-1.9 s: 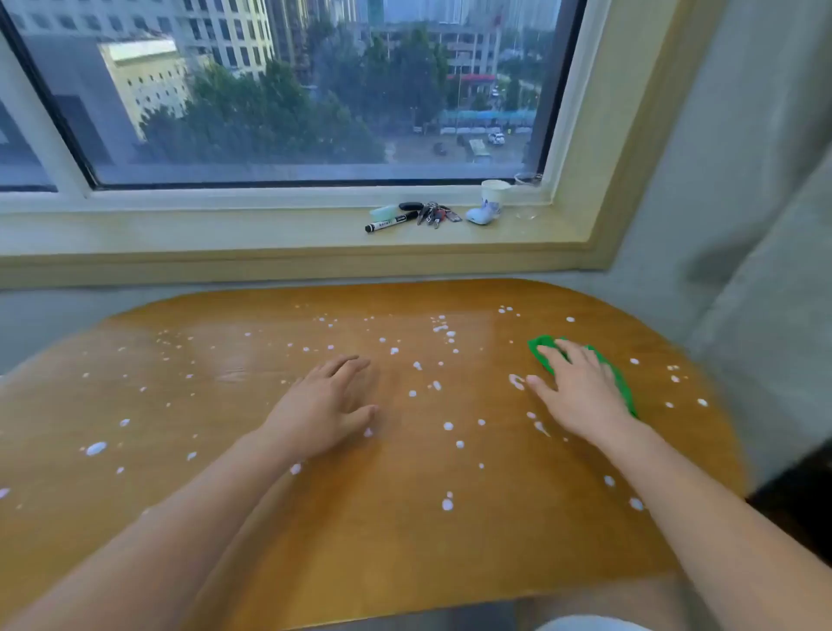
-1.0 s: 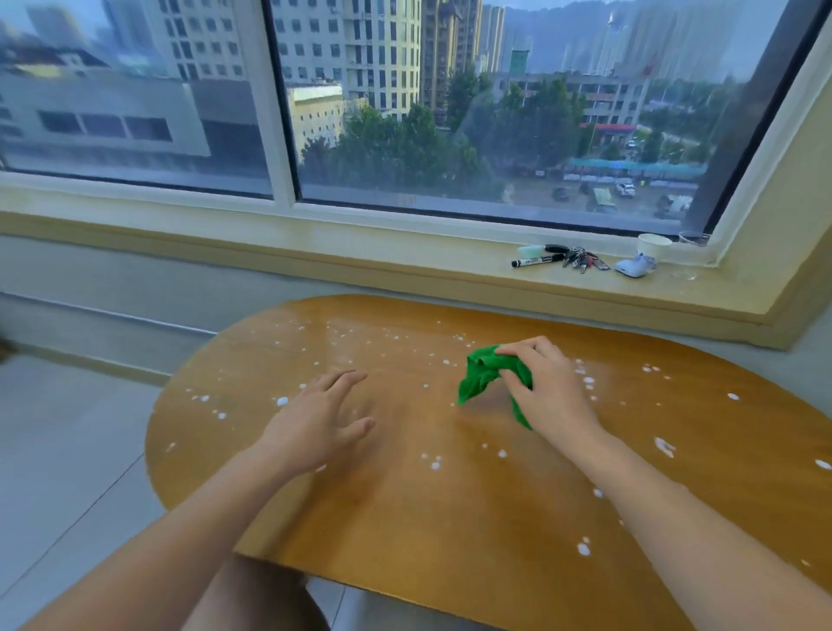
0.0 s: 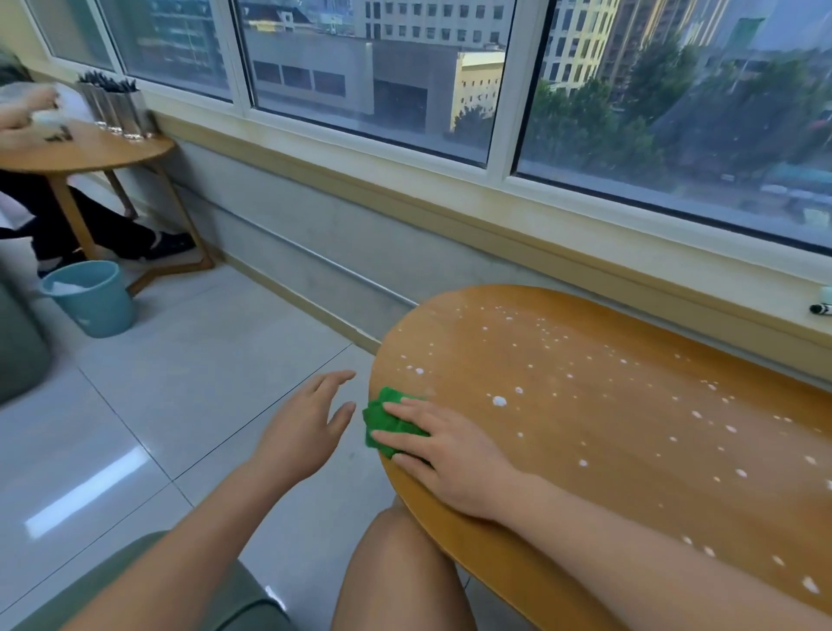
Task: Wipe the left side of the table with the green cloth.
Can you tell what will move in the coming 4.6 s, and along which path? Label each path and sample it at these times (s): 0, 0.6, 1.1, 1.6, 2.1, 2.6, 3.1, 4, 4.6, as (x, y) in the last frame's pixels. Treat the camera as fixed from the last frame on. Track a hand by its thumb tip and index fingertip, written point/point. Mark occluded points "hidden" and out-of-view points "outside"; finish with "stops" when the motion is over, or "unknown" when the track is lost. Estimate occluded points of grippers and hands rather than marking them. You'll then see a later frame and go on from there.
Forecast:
green cloth: (394, 422) (426, 316) (483, 294) (388, 336) (518, 287) (499, 327) (431, 458) (502, 396) (533, 477)
left hand: (350, 403)/(349, 374) (388, 364)/(381, 340) (407, 360)/(395, 340) (405, 352)/(383, 324) (413, 354)/(398, 333) (416, 355)/(400, 336) (417, 362)/(412, 350) (436, 367)/(424, 355) (442, 375)/(428, 356)
right hand: (397, 450)/(377, 428) (432, 325)/(418, 314) (484, 301)/(475, 290) (397, 337)/(382, 331) (531, 289)/(521, 282) (510, 347)/(501, 331) (469, 481)/(442, 465) (513, 425)/(497, 402) (585, 493)/(552, 475)

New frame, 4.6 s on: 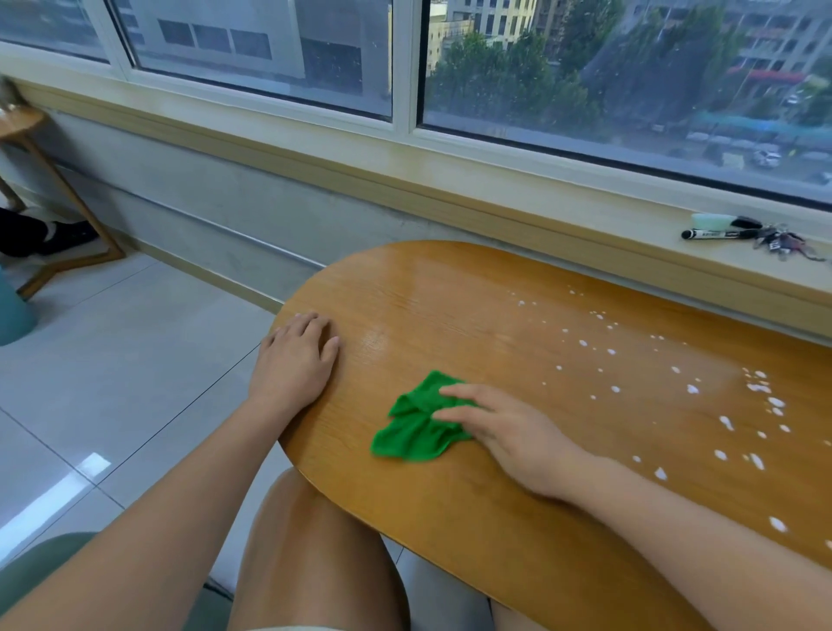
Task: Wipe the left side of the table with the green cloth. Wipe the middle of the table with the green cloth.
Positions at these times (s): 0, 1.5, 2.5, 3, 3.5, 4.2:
green cloth: (422, 419) (517, 500) (504, 482) (667, 346) (489, 373) (605, 289)
left hand: (337, 334)/(326, 318) (467, 378)/(458, 352) stops
right hand: (470, 426)/(441, 414) (572, 482)/(539, 460) (540, 493)/(511, 470) (693, 361)/(680, 350) (510, 402)/(489, 380) (611, 307)/(607, 288)

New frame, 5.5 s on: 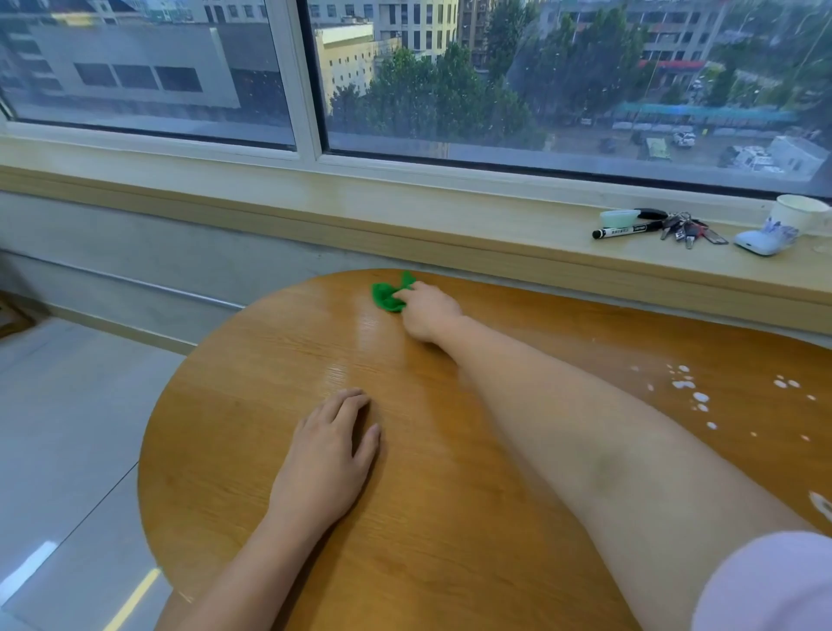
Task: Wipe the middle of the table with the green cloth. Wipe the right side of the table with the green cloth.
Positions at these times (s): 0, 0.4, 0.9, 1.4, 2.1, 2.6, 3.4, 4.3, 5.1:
green cloth: (393, 293) (373, 370) (553, 379) (728, 393) (602, 339) (590, 323) (808, 366) (623, 498) (667, 561)
left hand: (375, 423)/(367, 395) (376, 427)/(367, 399) (406, 425)/(401, 399) (528, 424)/(523, 398) (534, 419)/(527, 389) (533, 416)/(526, 387) (534, 419)/(528, 391) (521, 418)/(521, 390) (528, 423)/(524, 398)
right hand: (409, 308)/(397, 294) (404, 384)/(384, 369) (589, 402)/(566, 380) (766, 420)/(740, 394) (617, 365)/(599, 341) (616, 337)/(598, 321) (816, 384)/(807, 373) (687, 529)/(646, 495) (723, 624)/(672, 558)

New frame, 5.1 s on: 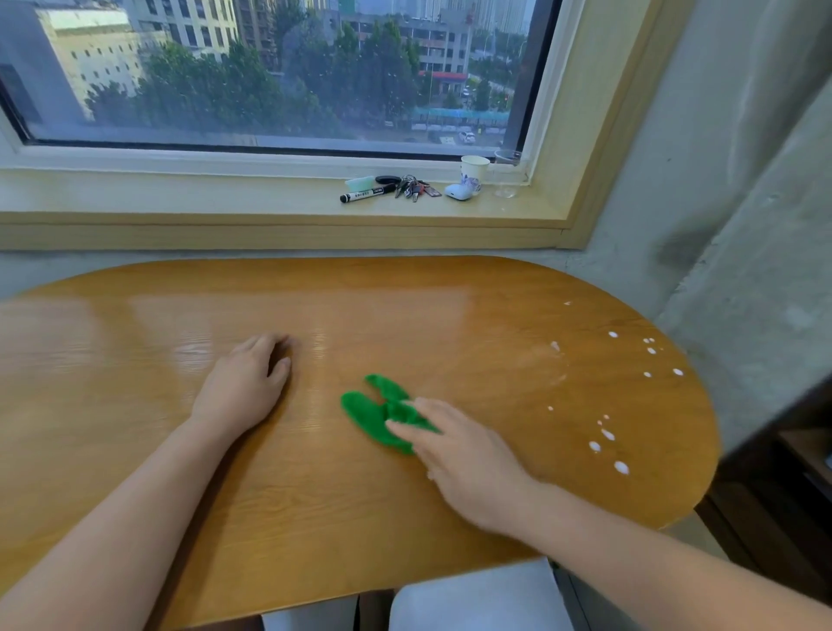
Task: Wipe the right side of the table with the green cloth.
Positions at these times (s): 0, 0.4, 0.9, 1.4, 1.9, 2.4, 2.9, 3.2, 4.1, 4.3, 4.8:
green cloth: (387, 415) (379, 491) (610, 390) (551, 411) (533, 417) (645, 333) (485, 338) (594, 309) (457, 291) (516, 286) (656, 329)
left hand: (288, 359)/(286, 340) (295, 357)/(290, 337) (408, 363)/(403, 339) (444, 369)/(440, 347) stops
right hand: (425, 440)/(391, 412) (449, 499)/(394, 477) (642, 414)/(618, 390) (575, 446)/(549, 409) (577, 438)/(549, 405) (662, 350)/(649, 337) (518, 352)/(496, 336) (615, 325)/(602, 309) (477, 303)/(462, 293) (538, 296)/(524, 284) (679, 345)/(668, 332)

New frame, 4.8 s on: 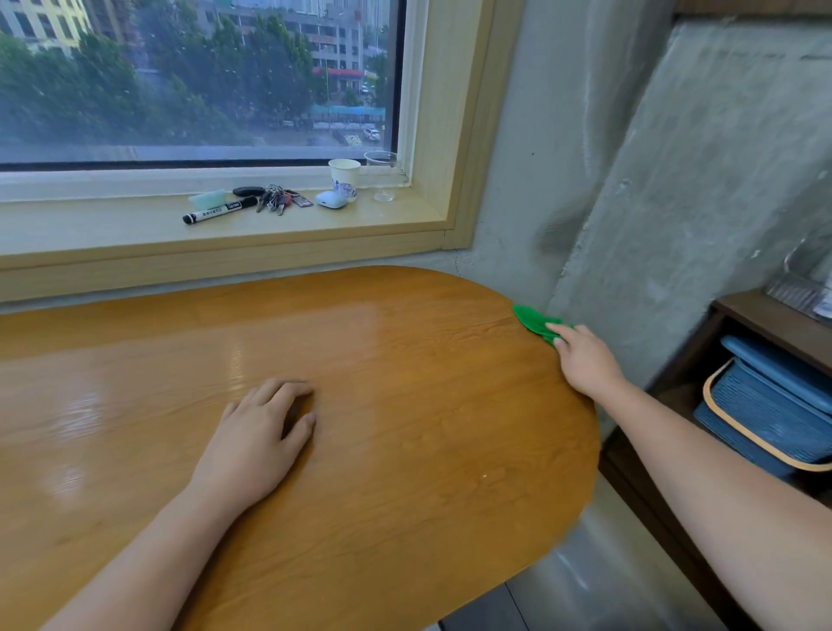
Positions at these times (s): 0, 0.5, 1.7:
green cloth: (538, 324) (503, 411) (473, 365)
right hand: (559, 337)/(549, 326) (524, 449)/(510, 416) (498, 386)/(488, 367)

